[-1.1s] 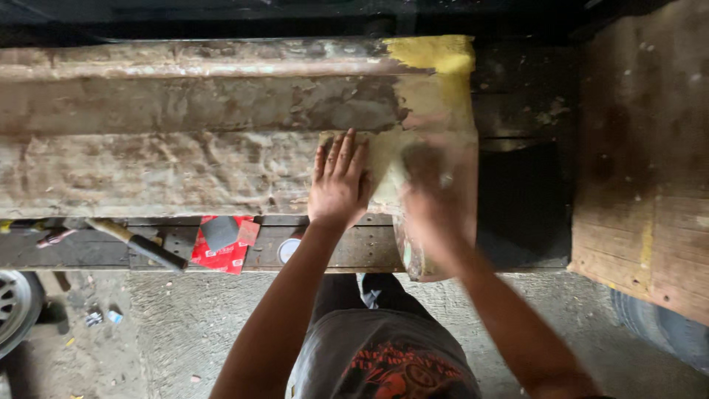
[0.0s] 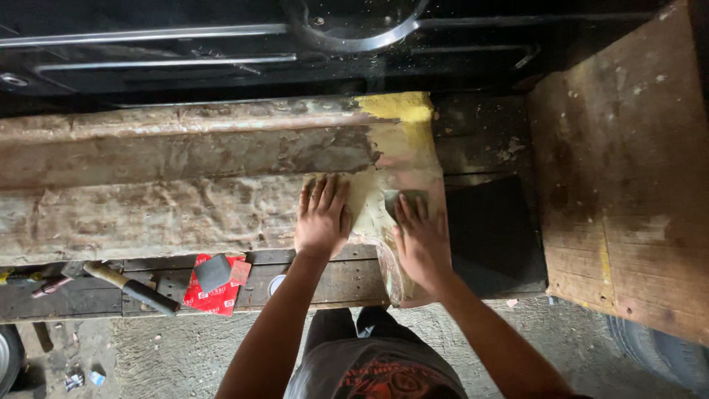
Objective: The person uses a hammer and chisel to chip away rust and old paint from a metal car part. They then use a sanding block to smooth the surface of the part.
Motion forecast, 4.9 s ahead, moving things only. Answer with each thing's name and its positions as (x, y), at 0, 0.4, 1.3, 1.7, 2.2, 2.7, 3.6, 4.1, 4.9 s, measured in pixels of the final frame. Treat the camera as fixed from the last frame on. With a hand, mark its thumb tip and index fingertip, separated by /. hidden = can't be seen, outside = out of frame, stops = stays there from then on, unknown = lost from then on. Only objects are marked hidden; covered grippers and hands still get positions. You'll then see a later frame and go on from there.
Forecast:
gray sandpaper piece: (403, 203) (428, 153) (413, 148) (421, 137) (428, 137) (426, 155) (426, 141) (417, 148) (413, 151)
left hand: (346, 211)/(344, 180) (353, 178)/(343, 157) (366, 168)/(346, 140) (373, 169)/(354, 139) (385, 171)/(366, 141) (383, 174)/(364, 143) (373, 176)/(352, 143) (372, 175)/(350, 143) (363, 151)/(347, 109)
right hand: (394, 224)/(399, 197) (421, 163)/(423, 139) (409, 155)/(417, 132) (407, 159)/(419, 141) (417, 157)/(430, 139) (416, 162)/(430, 132) (425, 161)/(429, 171) (410, 166)/(419, 150) (408, 167)/(417, 143)

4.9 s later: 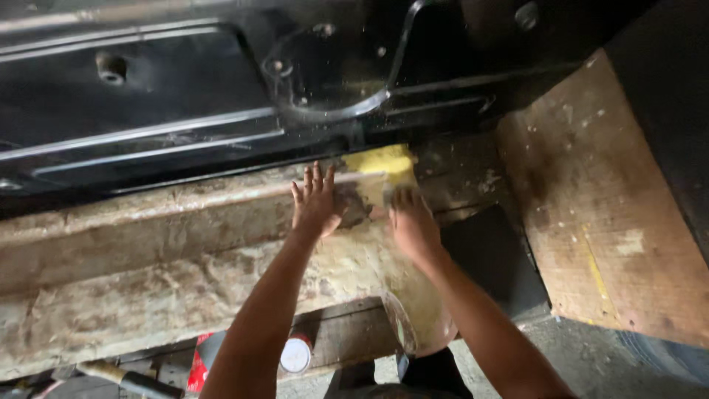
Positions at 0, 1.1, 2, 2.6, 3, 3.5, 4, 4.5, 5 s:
gray sandpaper piece: (397, 195) (424, 180) (380, 151) (384, 153) (395, 154) (377, 161) (370, 162) (402, 145) (347, 161)
right hand: (395, 210)/(399, 187) (423, 190)/(424, 178) (387, 165)/(382, 144) (379, 174)/(375, 160) (393, 175)/(387, 167) (385, 182)/(387, 162) (393, 174)/(385, 159) (392, 171)/(391, 147) (347, 175)/(353, 152)

